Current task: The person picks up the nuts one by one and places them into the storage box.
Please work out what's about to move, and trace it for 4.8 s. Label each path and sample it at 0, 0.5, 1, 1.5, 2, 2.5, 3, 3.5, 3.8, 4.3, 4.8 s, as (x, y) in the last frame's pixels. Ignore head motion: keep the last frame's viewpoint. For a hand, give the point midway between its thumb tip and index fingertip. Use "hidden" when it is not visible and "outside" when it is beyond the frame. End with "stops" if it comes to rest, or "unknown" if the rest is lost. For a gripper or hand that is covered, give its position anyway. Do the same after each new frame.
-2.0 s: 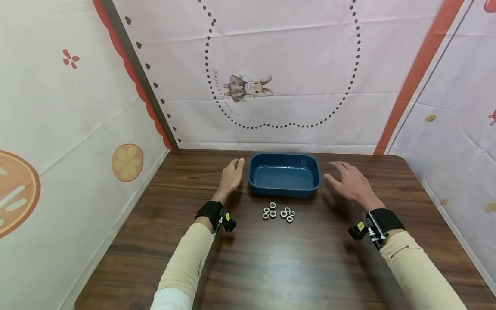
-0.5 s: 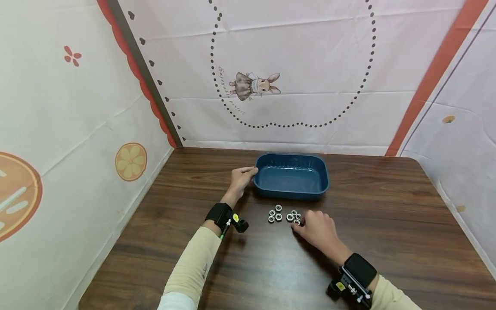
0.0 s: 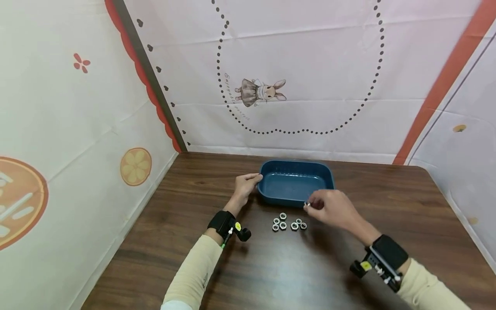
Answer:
silver hex nut: (307, 204) (299, 172) (276, 171) (274, 176) stops
silver hex nut: (304, 226) (304, 226) (304, 226) (304, 226) (304, 226) (304, 226) (304, 226) (304, 225) (308, 222) (309, 202) (295, 173)
right hand: (305, 208) (296, 174) (273, 172) (272, 179) (274, 167) (297, 209) (298, 229) (301, 230) (304, 226) (305, 205) (291, 177)

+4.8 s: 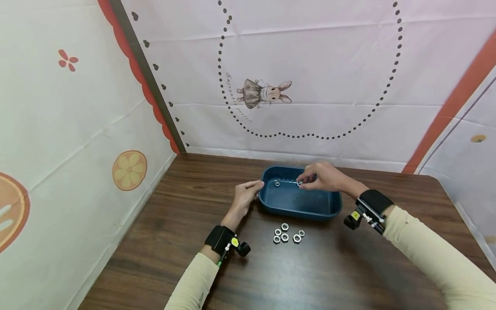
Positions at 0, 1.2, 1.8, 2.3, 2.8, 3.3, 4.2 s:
silver hex nut: (299, 183) (286, 184) stops
silver hex nut: (297, 239) (297, 239) (297, 239) (297, 239) (297, 239) (310, 225) (294, 180)
right hand: (296, 186) (282, 185) (296, 209) (292, 241) (293, 242) (304, 227) (290, 183)

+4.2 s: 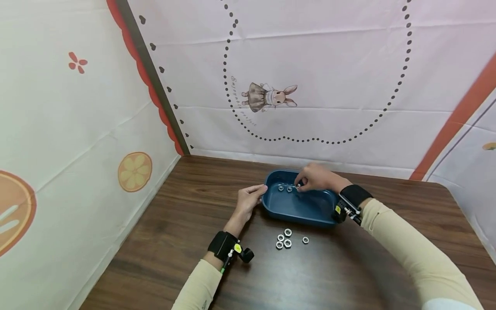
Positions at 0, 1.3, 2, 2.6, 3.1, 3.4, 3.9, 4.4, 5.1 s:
silver hex nut: (305, 240) (305, 240) (305, 240) (308, 241) (315, 203) (309, 185) (306, 187) (309, 190) (310, 191)
right hand: (293, 188) (306, 205) (303, 245) (305, 244) (311, 206) (305, 188) (303, 190) (310, 193) (310, 178)

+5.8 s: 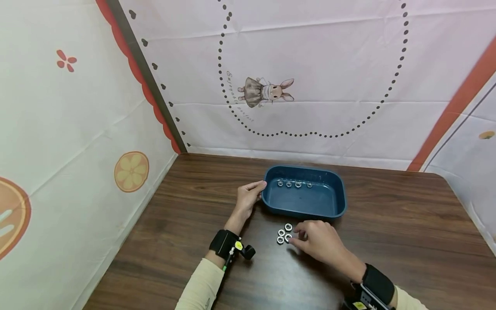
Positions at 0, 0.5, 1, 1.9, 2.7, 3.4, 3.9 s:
silver hex nut: (288, 238) (289, 238) (296, 229) (284, 186) (279, 191) stops
right hand: (289, 238) (286, 242) (293, 232) (280, 188) (275, 187) (284, 218) (277, 247)

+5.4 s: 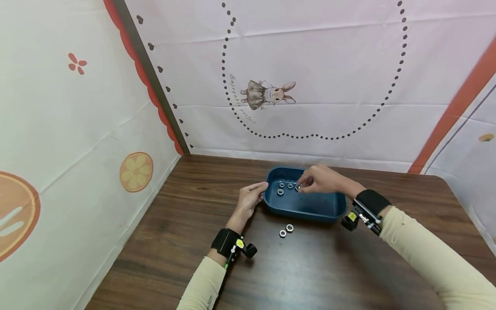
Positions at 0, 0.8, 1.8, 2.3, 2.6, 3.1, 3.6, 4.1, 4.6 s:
silver hex nut: (283, 233) (283, 233) (283, 233) (283, 233) (282, 233) (283, 236) (300, 229) (308, 187) (300, 191)
right hand: (295, 190) (289, 194) (292, 235) (278, 236) (279, 238) (280, 239) (296, 233) (303, 191) (298, 192)

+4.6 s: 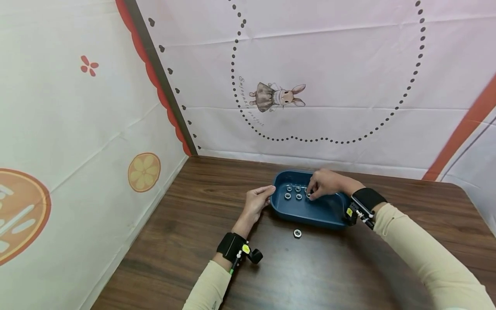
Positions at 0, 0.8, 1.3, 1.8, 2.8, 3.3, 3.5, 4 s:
silver hex nut: (298, 233) (298, 233) (298, 233) (297, 233) (316, 219) (319, 191) (317, 191) (319, 198)
right hand: (306, 197) (306, 188) (301, 239) (295, 236) (313, 221) (315, 192) (313, 193) (317, 200)

